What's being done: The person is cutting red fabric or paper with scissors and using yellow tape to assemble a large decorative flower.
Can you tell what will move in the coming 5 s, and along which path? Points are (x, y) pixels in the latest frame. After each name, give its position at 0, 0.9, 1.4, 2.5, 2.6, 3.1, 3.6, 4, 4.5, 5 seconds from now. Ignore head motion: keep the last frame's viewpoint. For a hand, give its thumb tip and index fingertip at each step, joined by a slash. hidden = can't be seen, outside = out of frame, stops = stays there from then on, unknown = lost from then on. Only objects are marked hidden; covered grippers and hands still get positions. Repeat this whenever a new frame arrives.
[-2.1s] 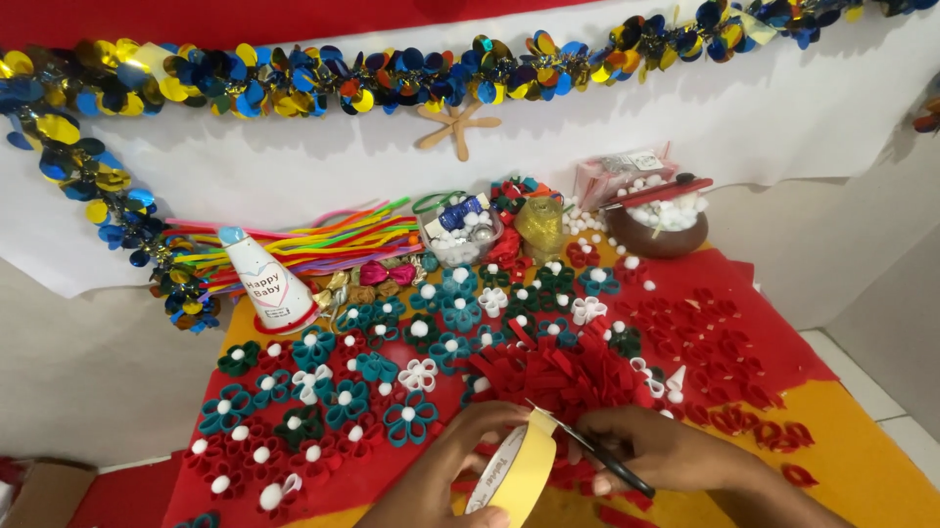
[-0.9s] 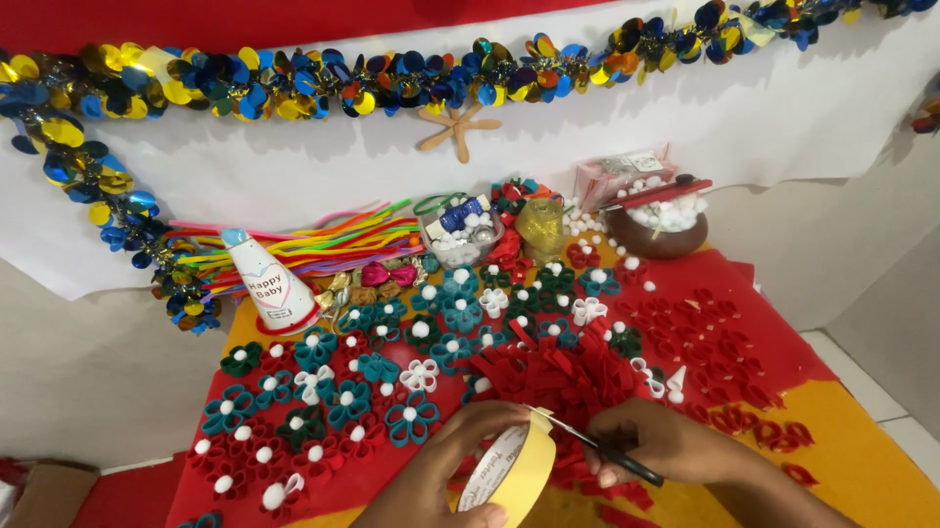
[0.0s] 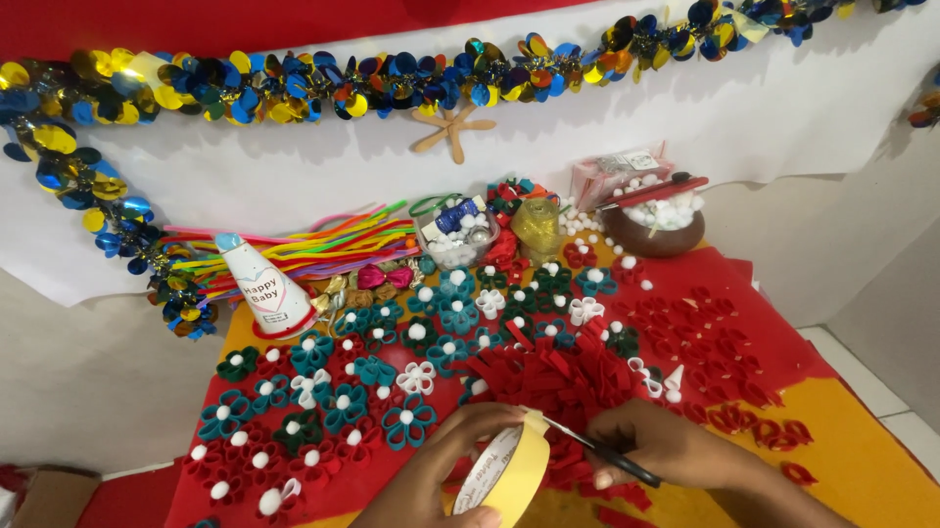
yellow tape roll: (504, 475) (506, 475) (517, 520) outside stops
black-handled scissors: (592, 446) (597, 438) (569, 439) (560, 464) (560, 464) (555, 470) outside outside outside outside
small piece of yellow tape: (535, 414) (545, 397) (532, 432) (511, 461) (512, 461) (496, 421) (486, 406) (481, 400) (494, 409) (487, 398)
left hand: (498, 514)/(518, 421) (503, 518)/(521, 424) (530, 510)/(522, 486) (506, 478)/(506, 455) (510, 479)/(507, 462) (489, 441)/(485, 424) (477, 438)/(478, 408) (472, 434)/(473, 403) (482, 438)/(487, 409) (487, 448)/(482, 404)
right hand: (594, 477)/(612, 478) (596, 464)/(609, 468) (586, 470)/(581, 403) (591, 482)/(573, 424) (591, 481)/(572, 425) (592, 479)/(570, 427) outside/(547, 527) outside (533, 403)/(536, 391) (543, 428)/(531, 417)

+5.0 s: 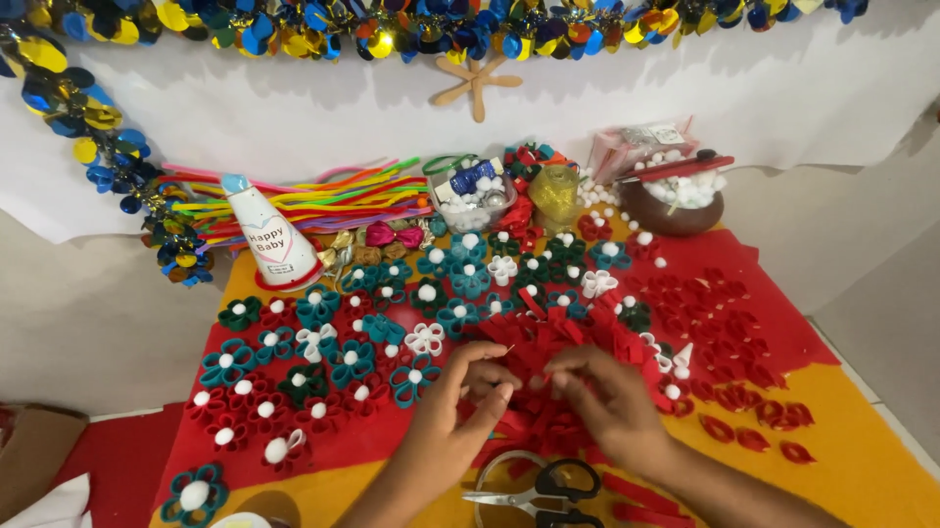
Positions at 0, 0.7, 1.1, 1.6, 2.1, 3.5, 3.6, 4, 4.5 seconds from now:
red felt strip: (538, 386) (520, 402) (520, 407) (527, 404) stops
small piece of yellow tape: (510, 348) (496, 344) (499, 345) (518, 358) (530, 363) stops
left hand: (508, 397)/(504, 354) (507, 398)/(492, 345) (509, 398)/(494, 348) (513, 418)/(513, 359) (528, 431)/(525, 363) (518, 413)/(522, 362) (519, 412)/(521, 361) (526, 421)/(526, 363) (520, 415)/(524, 362)
right hand: (561, 381)/(549, 370) (543, 415)/(530, 405) (544, 422)/(531, 412) (540, 417)/(537, 412) (545, 413)/(542, 406) stops

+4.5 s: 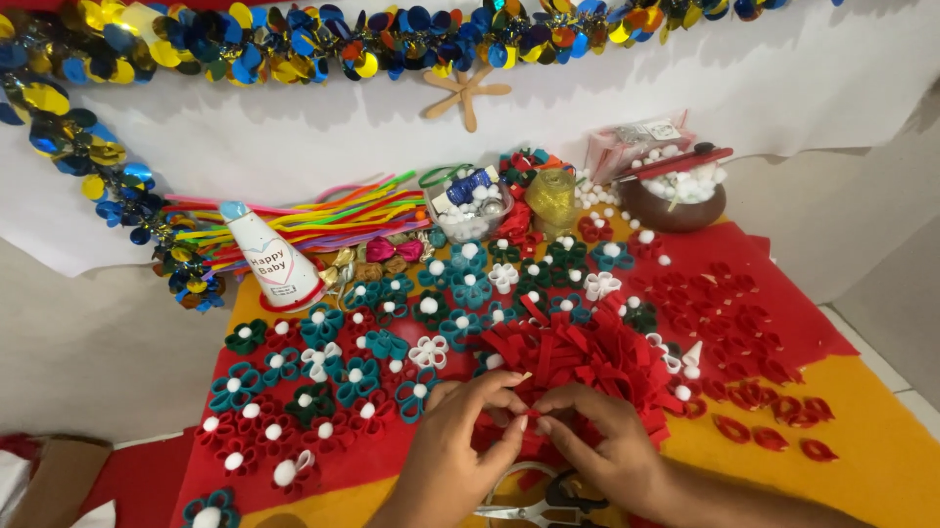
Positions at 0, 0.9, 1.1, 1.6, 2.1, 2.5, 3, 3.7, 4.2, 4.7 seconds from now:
small piece of yellow tape: (526, 375) (548, 396) (548, 400) (547, 378) (567, 376) (564, 384) (556, 391) (559, 381) (547, 420) (544, 420)
left hand: (520, 430)/(521, 376) (533, 444)/(542, 400) (534, 446)/(542, 401) (530, 436)/(532, 386) (537, 443)/(535, 412) (530, 439)/(531, 414) (530, 441)/(530, 418) (529, 432)/(525, 413) stops
right hand: (549, 428)/(541, 412) (559, 413)/(553, 382) (560, 414)/(554, 400) (546, 438)/(560, 373) (555, 430)/(579, 370) (555, 433)/(575, 378) (551, 433)/(569, 384) (563, 427)/(565, 381) (560, 427)/(557, 419) (559, 424)/(555, 417)

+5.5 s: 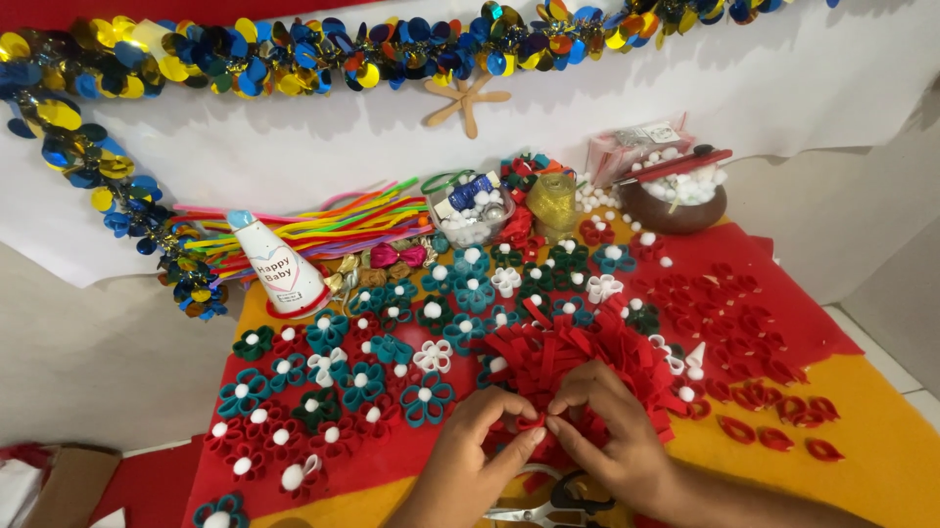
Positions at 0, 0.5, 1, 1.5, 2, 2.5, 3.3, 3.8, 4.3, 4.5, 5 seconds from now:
left hand: (538, 440)/(531, 421) (534, 435)/(529, 419) (538, 439)/(530, 425) (538, 439)/(528, 427) (535, 438)/(530, 418) (532, 436)/(529, 412) (533, 438)/(532, 415) (531, 437)/(531, 418) (534, 435)/(529, 416) (530, 430)/(529, 415) (526, 422)/(521, 389)

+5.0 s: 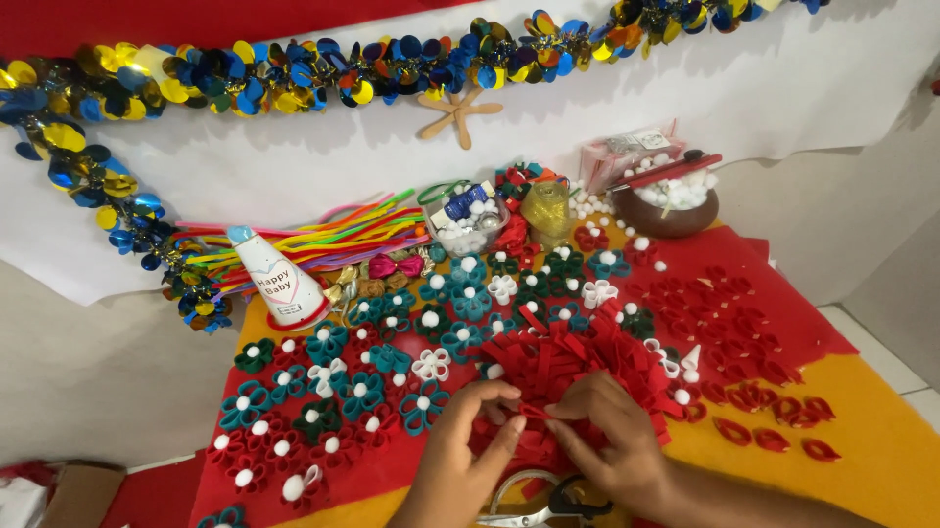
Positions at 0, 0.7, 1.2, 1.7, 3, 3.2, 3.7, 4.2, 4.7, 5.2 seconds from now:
black-handled scissors: (545, 516) (545, 516) (545, 516) (545, 516) (545, 516) (545, 516) (545, 516) (545, 516) (545, 516) (578, 502)
red felt strip: (532, 412) (532, 417) (527, 425) (534, 429) (721, 390) (821, 385) (826, 370) (824, 361) hidden hidden
left hand: (521, 429)/(515, 395) (511, 419)/(517, 391) (511, 418)/(522, 396) (522, 441)/(528, 403) (505, 418)/(511, 401) (514, 423)/(522, 410) (518, 425)/(525, 413) (521, 425)/(527, 413) (525, 440)/(525, 416) (485, 414)/(480, 389)
right hand: (554, 428)/(553, 414) (553, 429)/(550, 414) (539, 449)/(548, 425) (550, 447)/(548, 426) (735, 399)/(729, 394) (843, 391)/(843, 386) (833, 373)/(837, 370) (833, 385)/(833, 364) outside/(600, 498) (622, 512)/(611, 511)

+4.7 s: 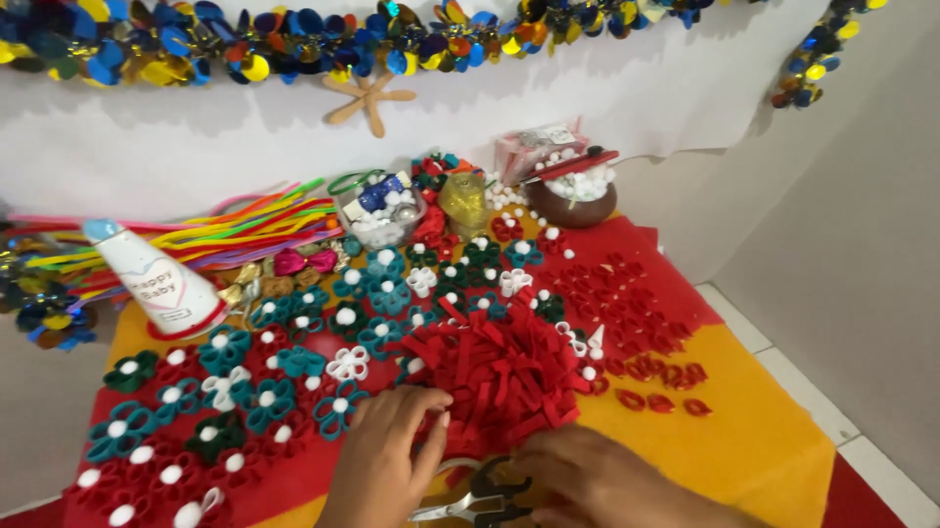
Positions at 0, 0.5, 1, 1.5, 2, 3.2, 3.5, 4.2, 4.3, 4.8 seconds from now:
yellow tape roll: (457, 496) (457, 496) (468, 507) (458, 471) (433, 442) (446, 452) (439, 448) (424, 438) (425, 438) (481, 468)
black-handled scissors: (473, 503) (499, 480) (510, 333) (521, 360) (525, 340) (527, 357) (523, 366) (522, 409) stops
left hand: (445, 427)/(445, 402) (404, 404)/(398, 380) (454, 509)/(477, 469) (440, 504)/(457, 434) (455, 476)/(435, 389) (468, 475)/(460, 390) (466, 478)/(454, 386) (446, 471)/(432, 369) (448, 472)/(435, 369) (466, 475)/(497, 413)
right hand: (542, 516)/(518, 472) (538, 482)/(529, 483) (545, 349)/(503, 380) (518, 398)/(501, 390) (530, 366)/(507, 358) (535, 363)/(503, 391) (532, 373)/(507, 403) (522, 434)/(515, 429) (518, 433)/(515, 426) (506, 433)/(501, 415)

